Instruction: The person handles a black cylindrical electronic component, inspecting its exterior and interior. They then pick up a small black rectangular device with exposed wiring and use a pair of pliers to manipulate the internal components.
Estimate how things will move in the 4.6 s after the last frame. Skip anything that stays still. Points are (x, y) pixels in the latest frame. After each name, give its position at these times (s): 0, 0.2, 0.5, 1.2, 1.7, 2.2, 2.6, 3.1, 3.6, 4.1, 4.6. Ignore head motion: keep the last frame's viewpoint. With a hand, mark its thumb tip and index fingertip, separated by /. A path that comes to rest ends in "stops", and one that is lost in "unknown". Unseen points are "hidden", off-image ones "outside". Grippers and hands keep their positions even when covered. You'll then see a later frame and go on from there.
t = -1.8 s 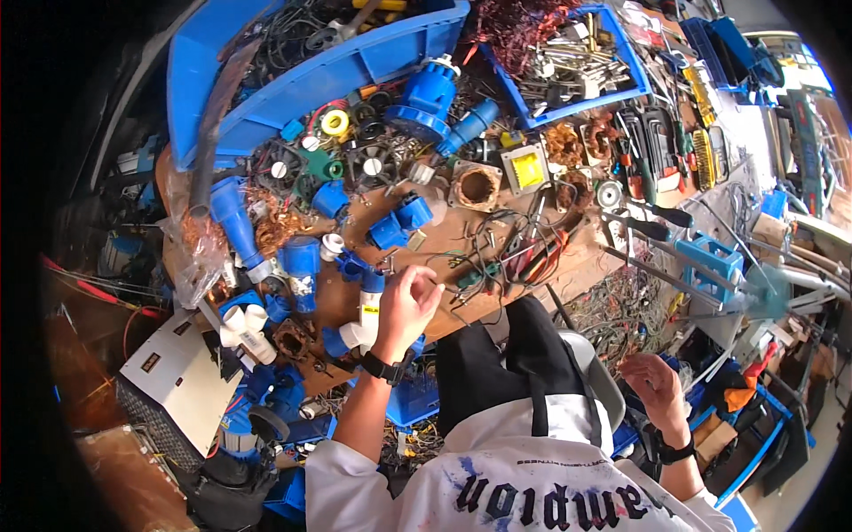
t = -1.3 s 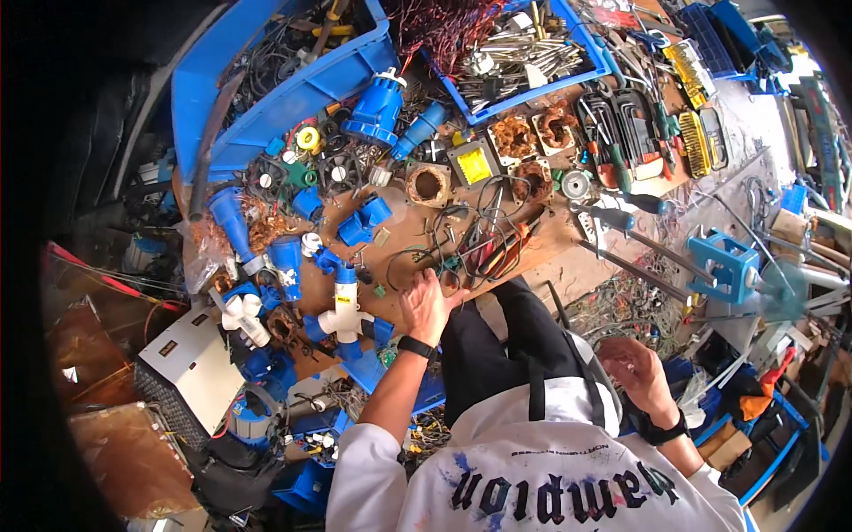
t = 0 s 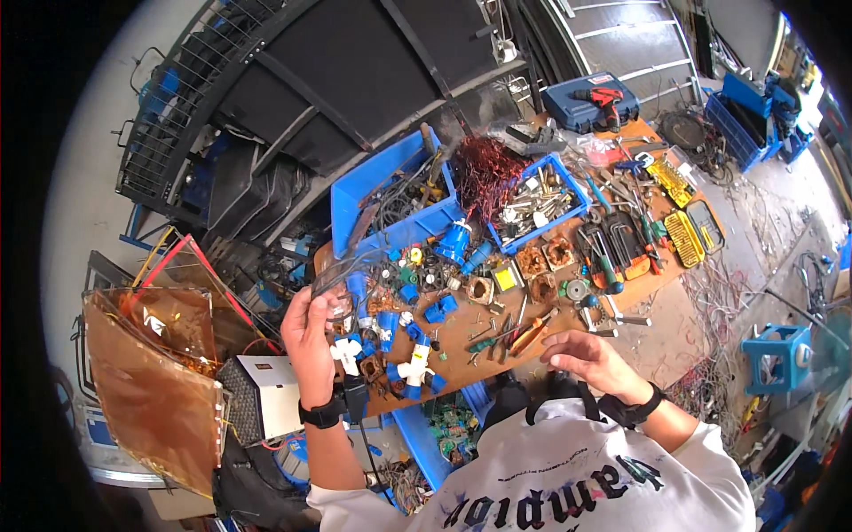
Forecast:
coiled black cable: (362, 266) (354, 282) (375, 303) (462, 301) (469, 256) (494, 218) (491, 216) (480, 240) (482, 239) (483, 243) (498, 221)
left hand: (319, 297)/(326, 294) (306, 308)/(315, 302) (316, 331)/(321, 321) (435, 307)/(426, 301) (435, 329)/(422, 310) (461, 324)/(450, 307) (459, 344)/(420, 269) (540, 362)/(440, 286) (542, 384)/(452, 314) (570, 368)/(448, 312) (441, 307)/(443, 295)
right hand: (555, 360)/(546, 348) (541, 338)/(526, 326) (524, 310)/(511, 286) (476, 279)/(450, 295) (482, 287)/(469, 273) (551, 256)/(502, 233) (551, 257)/(511, 226) (529, 269)/(500, 239) (521, 263)/(493, 234) (517, 266)/(489, 238) (522, 280)/(494, 257)

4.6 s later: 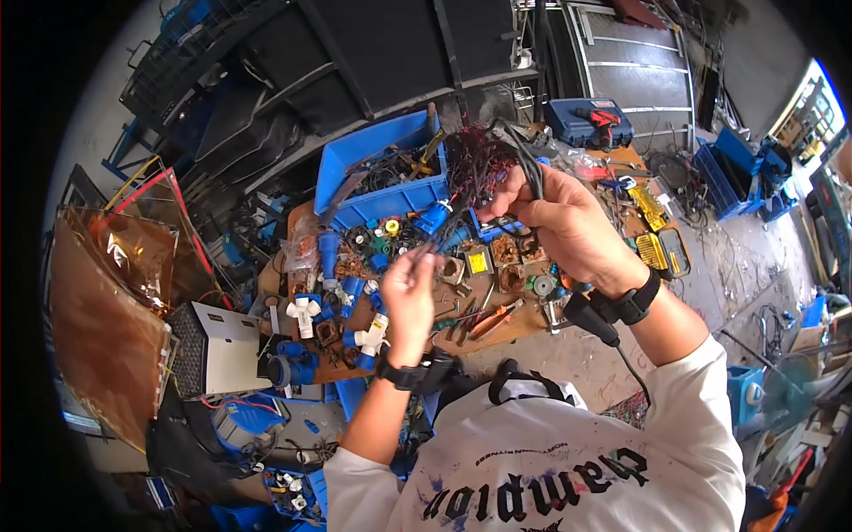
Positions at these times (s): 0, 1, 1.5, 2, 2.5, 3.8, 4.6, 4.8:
coiled black cable: (503, 180) (455, 253) (445, 269) (450, 283) (453, 281) (444, 288) (457, 288) (458, 291)
left hand: (428, 256)/(431, 246) (457, 293)/(423, 260) (379, 304)/(408, 309) (357, 261)/(380, 245) (334, 255)/(343, 242) (271, 276)/(290, 262) (290, 291)/(310, 281) (294, 294)/(310, 284)
right hand: (525, 221)/(507, 192) (453, 265)/(449, 265) (443, 244)/(452, 258) (427, 281)/(436, 282) (434, 294)/(448, 291) (438, 297)/(448, 291) (445, 294)/(454, 287) (447, 296)/(454, 289)

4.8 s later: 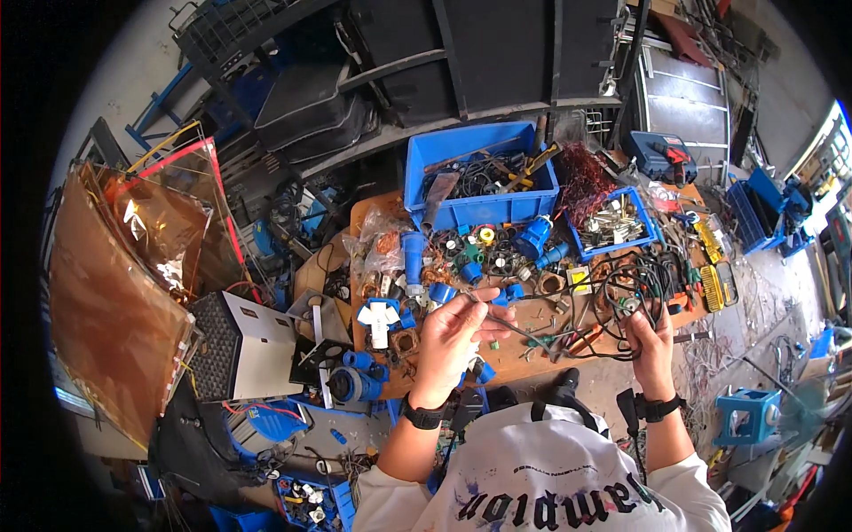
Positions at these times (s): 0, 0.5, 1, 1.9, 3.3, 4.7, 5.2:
coiled black cable: (612, 309) (615, 311) (613, 312) (610, 312) (531, 335) stops
left hand: (483, 304)/(497, 293) (485, 320)/(499, 304) (484, 332)/(506, 318) (479, 309)/(479, 300) (419, 381)/(406, 375) (435, 379)/(428, 372) (423, 380)/(418, 371)
right hand: (636, 313)/(639, 307) (636, 319)/(639, 311) (635, 320)/(638, 313) (629, 313)/(632, 315) (607, 289)/(607, 280) (609, 332)/(607, 330) (606, 338)/(603, 336)

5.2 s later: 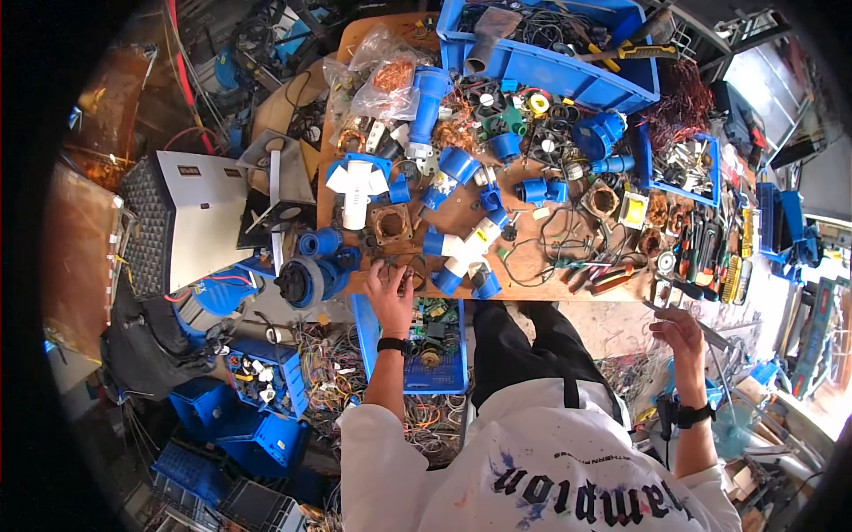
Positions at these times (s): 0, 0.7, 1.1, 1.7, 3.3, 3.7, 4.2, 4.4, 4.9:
black square fan frame with exposed coil: (402, 271) (480, 347) hidden hidden hidden hidden hidden hidden hidden
left hand: (407, 279)/(402, 267) (452, 309)/(439, 285) (539, 369)/(529, 350) (714, 457)/(787, 469) (730, 517)/(735, 516) (708, 494)/(742, 506) (699, 498)/(735, 498) (697, 498)/(728, 499) (705, 526)/(745, 475)
right hand: (668, 324)/(663, 316) (666, 328)/(661, 316) (655, 355)/(648, 337) (743, 431)/(741, 395) (717, 456)/(738, 400) (711, 459)/(735, 405) (704, 485)/(743, 426) (705, 483)/(742, 426) (747, 458)/(737, 436)

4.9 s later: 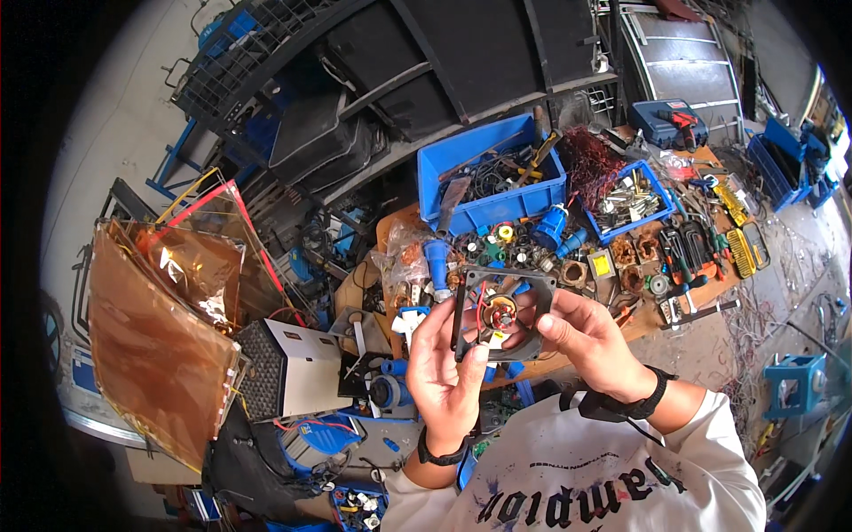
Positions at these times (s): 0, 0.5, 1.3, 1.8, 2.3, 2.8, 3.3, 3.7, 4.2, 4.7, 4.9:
black square fan frame with exposed coil: (503, 315) (499, 313) (493, 322) (485, 339) (495, 355) (498, 358) (504, 362) stops
left hand: (486, 348)/(444, 299) (487, 359)/(450, 295) (491, 374)/(446, 283) (518, 396)/(449, 287) (538, 411)/(463, 300) (537, 413)/(466, 301) (542, 417)/(476, 307) (544, 420)/(484, 320) (543, 421)/(479, 321) (545, 423)/(476, 315) (547, 422)/(473, 309)
right hand: (541, 320)/(522, 313) (544, 308)/(510, 310) (538, 314)/(506, 318) (532, 326)/(524, 303) (513, 376)/(510, 333) (515, 376)/(512, 343) (524, 380)/(519, 363) (524, 385)/(526, 345) (524, 384)/(529, 345) stops

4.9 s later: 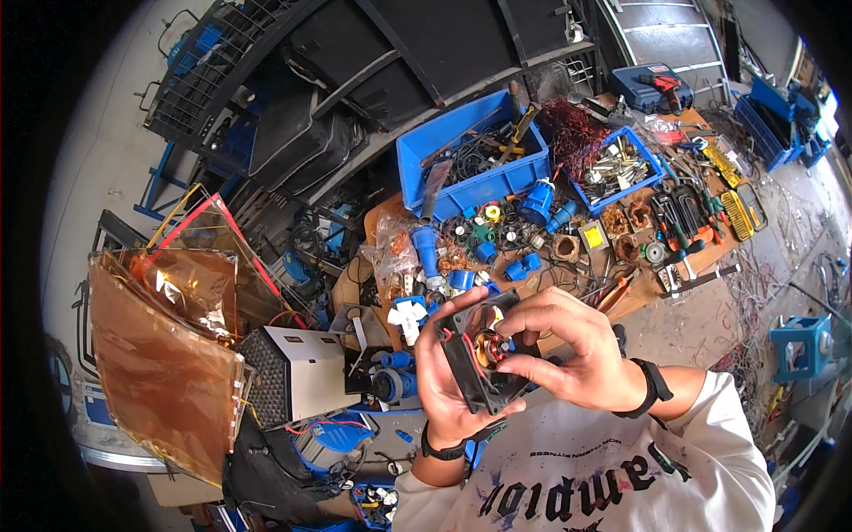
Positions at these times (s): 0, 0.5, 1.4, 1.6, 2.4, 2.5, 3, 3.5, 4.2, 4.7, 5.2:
black square fan frame with exposed coil: (485, 351) (478, 343) (477, 332) (475, 323) (434, 378) (438, 377) (445, 382) (467, 360) (465, 375) (460, 385) (453, 384)
left hand: (536, 413)/(445, 301) (505, 390)/(435, 298) (495, 379)/(439, 289) (487, 366)/(435, 282) (413, 376)/(413, 365) (415, 377)/(412, 363) (435, 388)/(419, 371) (460, 358)/(440, 350) (454, 373)/(439, 364) (451, 385)/(435, 377) (441, 387)/(430, 374)
right hand: (505, 370)/(504, 330) (505, 357)/(498, 324) (507, 342)/(495, 314) (513, 329)/(502, 301) (610, 307)/(614, 313) (607, 304)/(613, 312) (607, 309)/(615, 312) (612, 312)/(616, 311) (583, 328)/(583, 328) (582, 326)/(585, 328) (586, 311)/(586, 315)

